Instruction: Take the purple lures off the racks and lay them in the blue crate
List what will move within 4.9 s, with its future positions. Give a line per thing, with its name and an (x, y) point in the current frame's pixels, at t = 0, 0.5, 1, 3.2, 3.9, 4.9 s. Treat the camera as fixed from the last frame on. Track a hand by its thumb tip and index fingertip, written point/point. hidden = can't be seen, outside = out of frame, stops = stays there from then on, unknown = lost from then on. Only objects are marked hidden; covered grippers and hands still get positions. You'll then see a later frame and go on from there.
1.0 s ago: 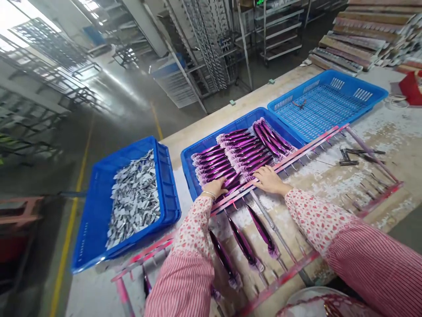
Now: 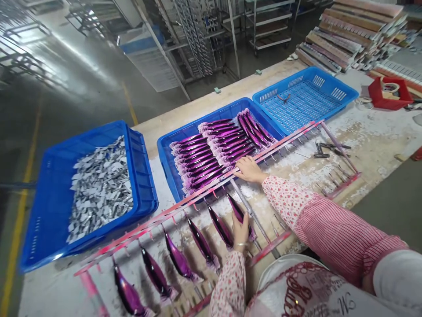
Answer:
purple lure: (238, 212) (243, 210) (235, 274) hidden hidden hidden
purple lure: (221, 226) (221, 226) (221, 226) (220, 225) (207, 299) (200, 157)
left hand: (247, 213)/(239, 211) (250, 212)/(247, 212) (232, 256)/(237, 258) (233, 223)/(231, 219) (213, 278)/(218, 273) (195, 167)/(194, 154)
right hand: (234, 173)/(236, 168) (234, 173)/(236, 168) (235, 172)/(237, 168) (225, 181)/(226, 174) (227, 180)/(226, 173) (225, 183)/(224, 175)

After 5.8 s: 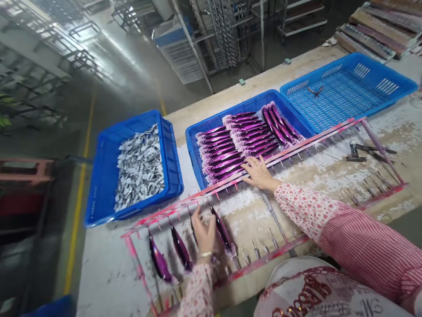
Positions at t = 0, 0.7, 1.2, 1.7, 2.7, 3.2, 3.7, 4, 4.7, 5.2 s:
purple lure: (222, 231) (211, 251) (218, 192) (224, 149) hidden hidden hidden hidden hidden hidden
purple lure: (201, 241) (201, 241) (201, 241) (198, 241) (192, 240) (221, 231) (173, 316) outside (194, 166) (222, 146)
left hand: (213, 213)/(201, 204) (215, 252)/(216, 249) unknown
right hand: (240, 178)/(239, 167) (233, 186)/(226, 174) (232, 188)/(225, 174) (231, 189)/(224, 175) (210, 192)/(211, 183) (210, 192)/(212, 185) (213, 191)/(214, 183) (211, 192)/(214, 184) (222, 189)/(221, 179) (221, 191)/(222, 181)

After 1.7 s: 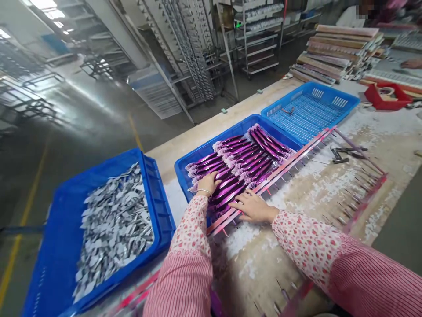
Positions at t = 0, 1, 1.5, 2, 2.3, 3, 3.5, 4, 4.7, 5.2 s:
purple lure: (219, 299) (210, 296) (242, 269) outside outside (205, 201) (221, 173) hidden hidden hidden
purple lure: outside outside outside outside outside hidden hidden hidden (198, 310) (220, 279)
left hand: (220, 180)/(219, 173) (227, 286)/(209, 281) (243, 273)/(236, 266) outside outside (208, 205)/(198, 190) (216, 177)/(216, 170) (193, 215)/(190, 203) (213, 307)/(205, 309) (228, 292)/(221, 286)
right hand: (239, 219)/(228, 204) (216, 228)/(215, 217) (216, 228)/(217, 219) (219, 226)/(219, 216) (218, 228)/(218, 218) (229, 221)/(226, 209) (229, 224)/(227, 212) (230, 222)/(228, 209) (210, 240)/(209, 231) (209, 240)/(209, 231)

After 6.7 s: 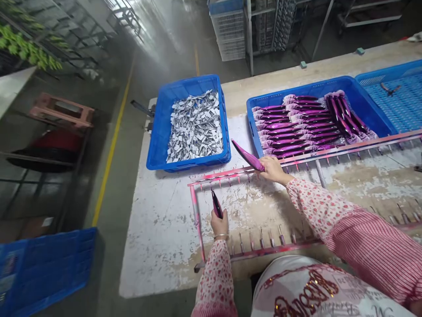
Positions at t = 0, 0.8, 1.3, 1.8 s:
purple lure: (249, 157) (247, 158) (256, 161) (288, 149)
purple lure: (217, 205) (201, 277) (229, 168) (278, 144)
left hand: (226, 210)/(222, 207) (195, 256)/(200, 253) (246, 171)/(241, 163) (306, 151)/(294, 144)
right hand: (256, 173)/(255, 165) (256, 172)/(256, 166) (258, 183)/(262, 183) (281, 171)/(280, 165)

